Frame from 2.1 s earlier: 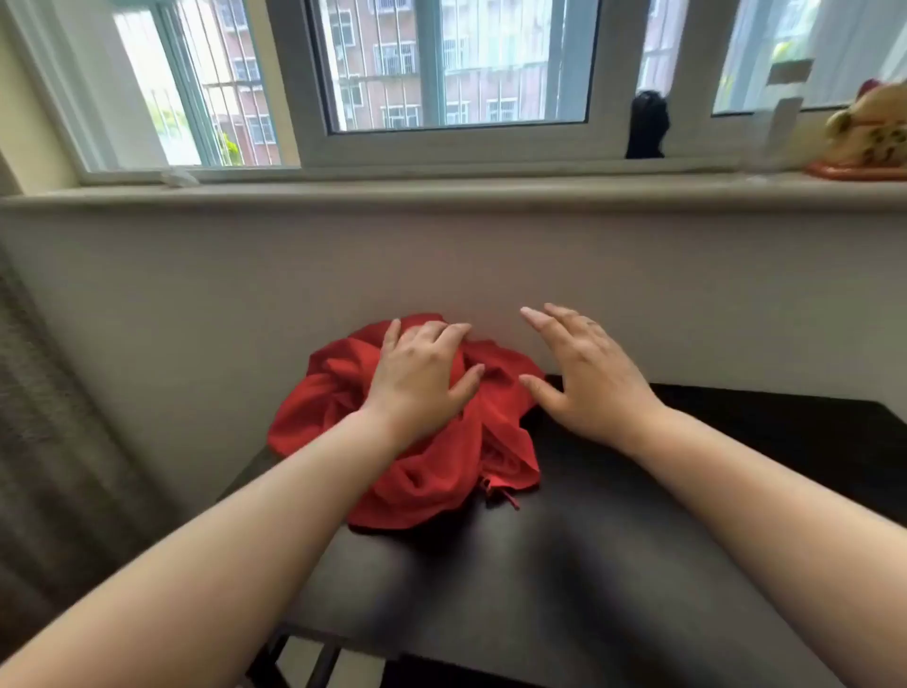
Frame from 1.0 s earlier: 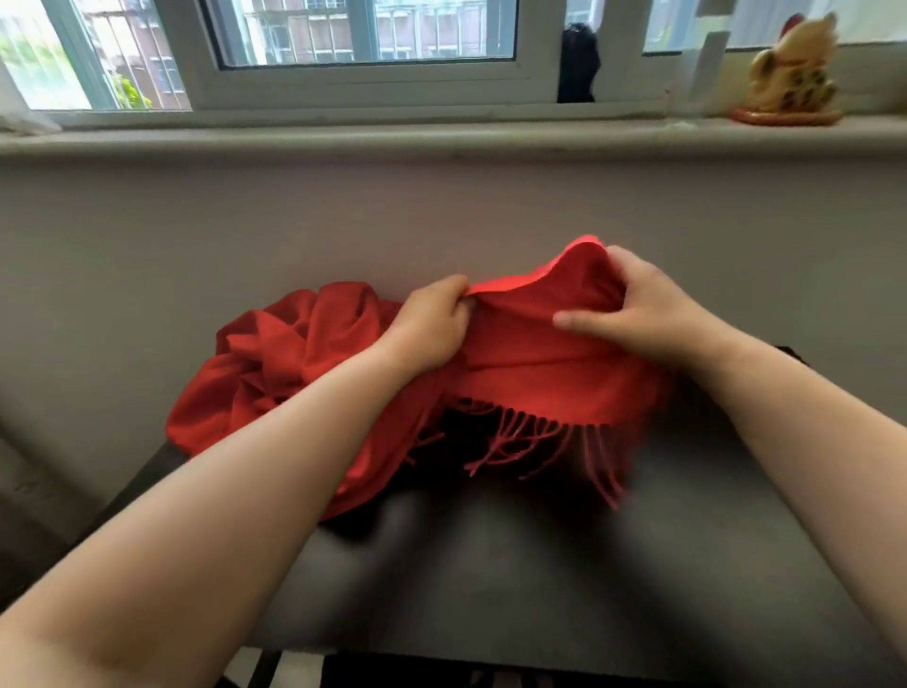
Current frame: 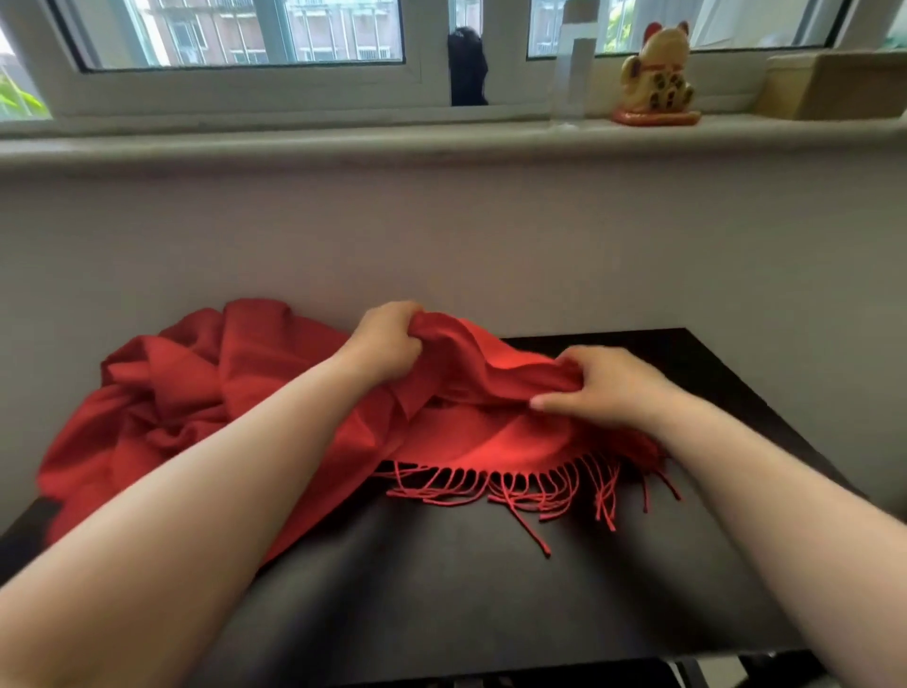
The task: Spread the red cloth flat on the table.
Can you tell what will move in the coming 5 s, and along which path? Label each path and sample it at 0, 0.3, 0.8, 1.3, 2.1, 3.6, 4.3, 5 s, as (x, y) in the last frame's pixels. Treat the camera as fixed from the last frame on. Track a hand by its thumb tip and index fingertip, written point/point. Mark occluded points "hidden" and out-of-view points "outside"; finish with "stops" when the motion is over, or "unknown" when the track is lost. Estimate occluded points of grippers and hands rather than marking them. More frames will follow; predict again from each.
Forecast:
red fringed cloth: (390, 411) (380, 427) (417, 417) (372, 397) (391, 396) (521, 456) (471, 416) (456, 426)
left hand: (413, 335)/(420, 331) (427, 343)/(425, 344) (444, 338)/(445, 312) (478, 369)/(477, 368) (503, 385)/(498, 366) (631, 400)/(640, 373) (668, 380)/(653, 401) (657, 416)/(660, 414)
right hand: (529, 405)/(552, 381) (467, 480)/(473, 444) (704, 433)/(683, 416) (655, 453)/(654, 449) (729, 459)/(713, 446) (704, 389)/(683, 385) (721, 420)/(725, 415) (694, 466)/(684, 464)

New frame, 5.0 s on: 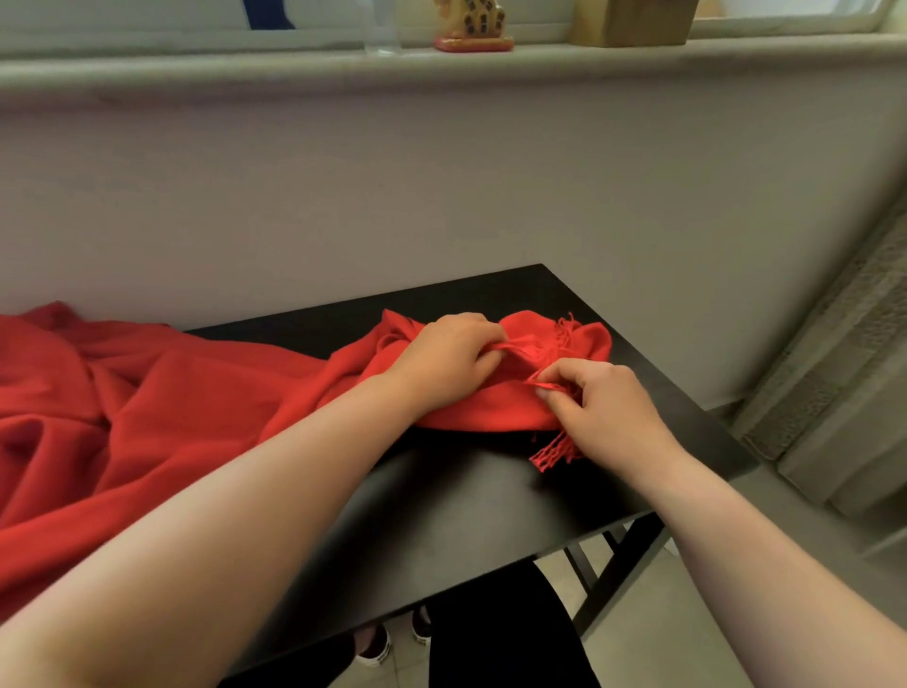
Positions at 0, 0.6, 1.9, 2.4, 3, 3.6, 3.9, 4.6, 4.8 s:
red fringed cloth: (291, 394) (289, 383) (360, 345) (308, 328) (332, 346) (350, 373) (353, 401) (426, 398) (423, 376)
left hand: (501, 348)/(507, 345) (525, 284)/(535, 290) (495, 173)/(489, 162) (403, 47)/(418, 53) (465, 139)/(476, 128) (395, 285)/(399, 295) (397, 316)/(415, 299) (537, 312)/(540, 318) (544, 261)/(553, 264)
right hand: (535, 388)/(528, 387) (551, 333)/(547, 330) (509, 131)/(495, 132) (463, 205)/(466, 149) (452, 178)/(455, 136) (597, 136)/(590, 168) (542, 266)/(546, 282) (626, 271)/(658, 319) (636, 229)/(664, 284)

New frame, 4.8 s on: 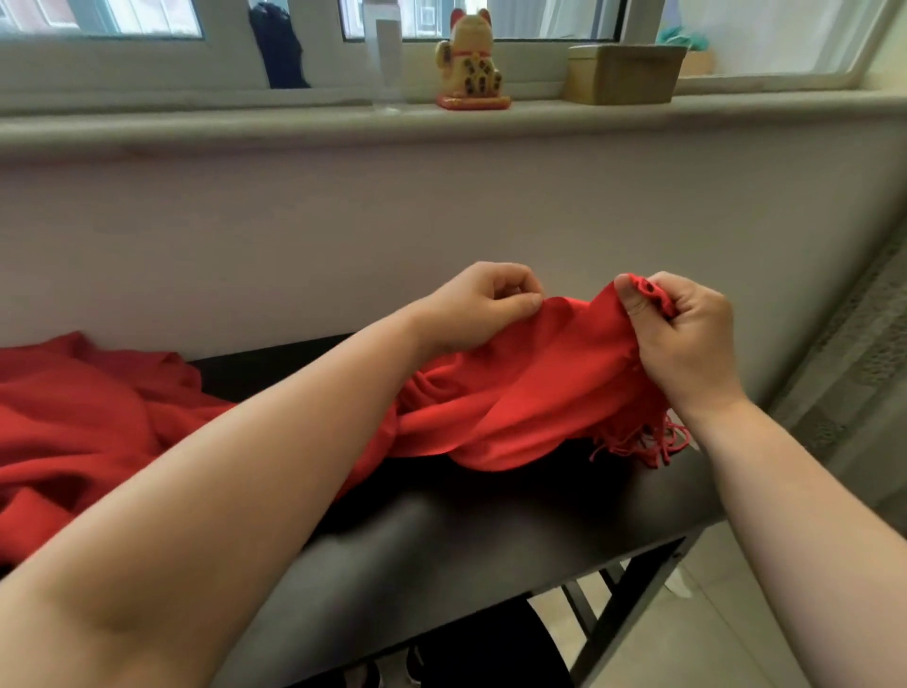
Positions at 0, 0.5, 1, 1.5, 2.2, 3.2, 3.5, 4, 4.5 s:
red fringed cloth: (418, 411) (405, 373) (392, 343) (365, 325) (384, 360) (401, 379) (389, 355) (354, 332) (345, 299)
left hand: (534, 304)/(542, 308) (526, 244)/(539, 246) (501, 141)/(530, 149) (467, 101)/(480, 110) (497, 254)/(487, 219) (498, 241)/(506, 259) (491, 261)/(488, 261) (381, 158)/(406, 142) (311, 196)/(304, 228)
right hand: (619, 278)/(647, 329) (607, 164)/(642, 223) (570, 62)/(623, 115) outside/(610, 68) (573, 83)/(600, 115) (585, 144)/(600, 140) (600, 146)/(613, 162) (569, 101)/(568, 114) (556, 116)/(559, 110)

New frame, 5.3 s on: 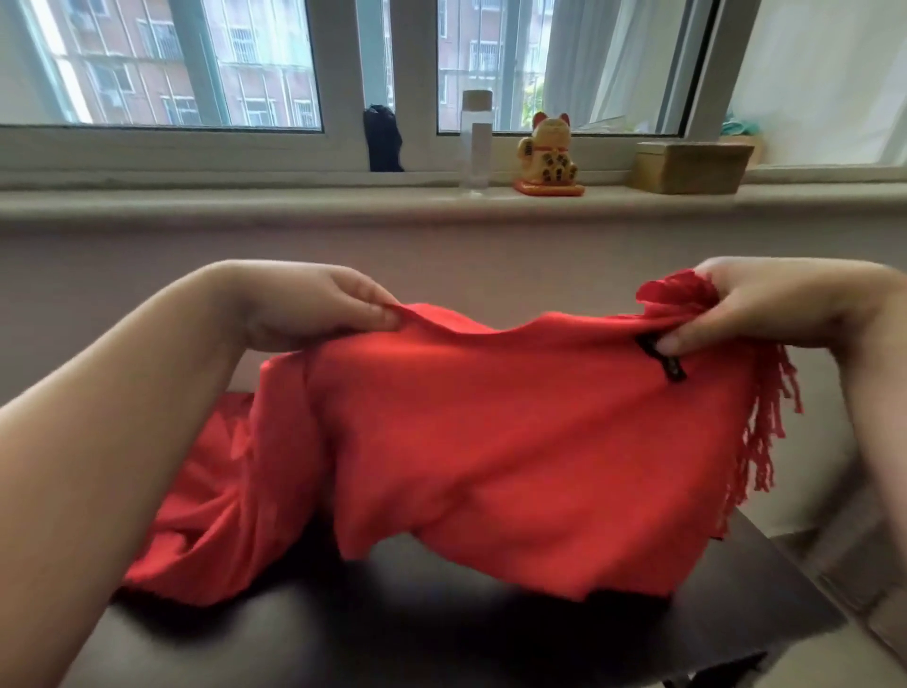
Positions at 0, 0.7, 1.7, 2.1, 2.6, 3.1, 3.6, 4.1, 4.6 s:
red fringed cloth: (425, 433) (340, 441) (366, 487) (363, 487) (363, 411) (380, 454) (385, 457) (313, 448) (351, 463)
left hand: (396, 327)/(408, 345) (464, 426)/(482, 420) (387, 421)/(390, 411) (359, 458)/(340, 457) (325, 357)/(350, 335) (378, 427)/(385, 424) (370, 435)/(375, 424) (413, 418)/(412, 414) (389, 377)/(392, 382)
right hand: (638, 360)/(646, 357) (505, 484)/(516, 401) (509, 488)/(489, 469) (515, 458)/(495, 447) (522, 457)/(500, 443) (469, 480)/(463, 471) (484, 414)/(479, 411) (497, 392)/(493, 392) (395, 431)/(414, 398)

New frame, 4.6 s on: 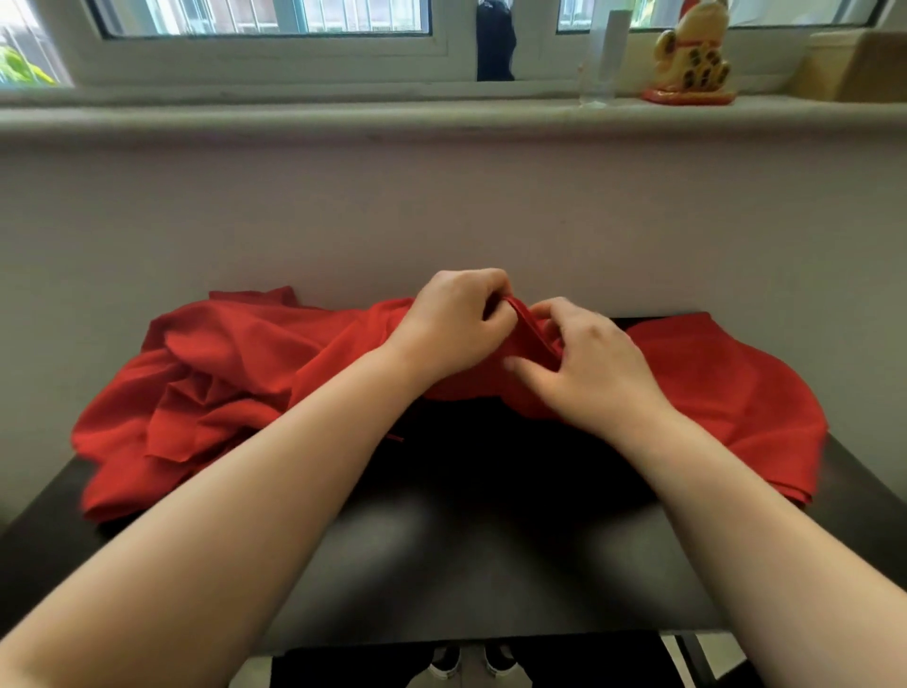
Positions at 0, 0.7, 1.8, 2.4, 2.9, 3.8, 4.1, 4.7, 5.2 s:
red fringed cloth: (461, 383) (501, 384) (461, 361) (509, 376) (474, 391) (495, 390) (476, 344) (517, 308) (495, 276)
left hand: (504, 300)/(505, 306) (486, 351)/(481, 354) (457, 372)/(404, 392) (501, 358)/(483, 352) (528, 309)/(513, 308) (542, 283)/(535, 285) (467, 229)/(478, 232) (467, 167)/(452, 182) (410, 178)/(408, 178)
right hand: (508, 356)/(525, 325) (549, 329)/(546, 333) (591, 301)/(586, 310) (601, 293)/(595, 299) (597, 282)/(592, 286) (616, 277)/(608, 280) (670, 328)/(644, 312) (756, 116)/(750, 149) (773, 167)/(745, 183)

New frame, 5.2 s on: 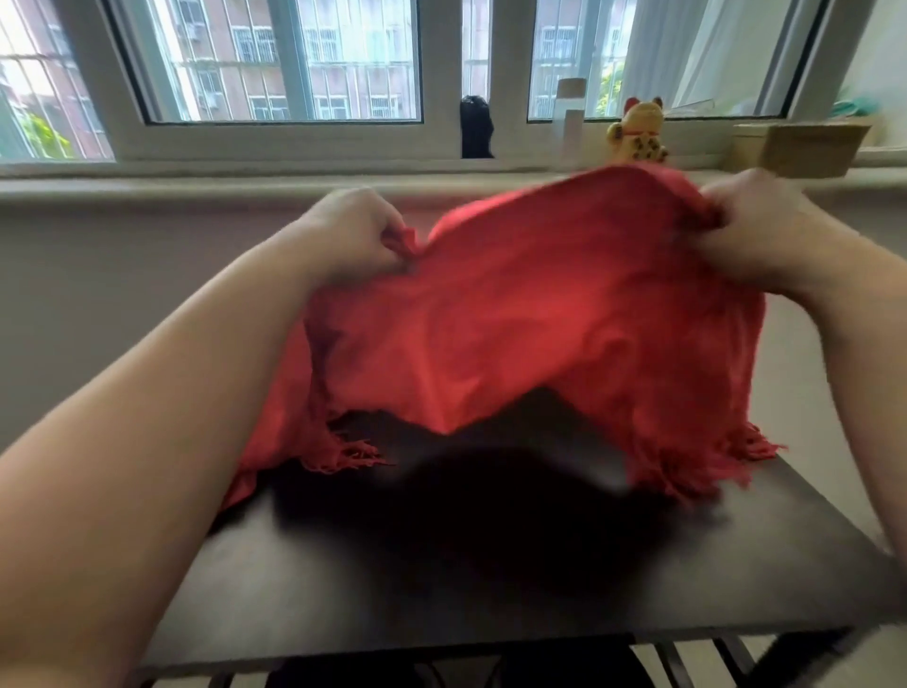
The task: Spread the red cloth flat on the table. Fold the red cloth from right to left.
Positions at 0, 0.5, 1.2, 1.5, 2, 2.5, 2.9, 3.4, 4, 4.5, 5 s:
red fringed cloth: (475, 319) (478, 289) (467, 329) (465, 311) (454, 330) (430, 394) (439, 408) (468, 424) (468, 398) (453, 450) (443, 437)
left hand: (404, 241)/(402, 240) (332, 138)/(361, 146) (348, 222)/(373, 220) (367, 204)/(365, 211) (351, 242)/(366, 223) (424, 443)/(437, 436) (484, 464)/(486, 462) (540, 474)/(542, 472) (490, 435)/(485, 420) (449, 385)/(446, 377) (401, 347)/(403, 334)
right hand: (687, 233)/(668, 245) (741, 148)/(709, 128) (709, 228)/(693, 212) (696, 188)/(681, 205) (716, 201)/(698, 187) (708, 469)/(683, 455) (628, 488)/(612, 434) (656, 477)/(676, 467) (633, 465)/(610, 429) (581, 484)/(561, 481) (567, 474)/(542, 451)

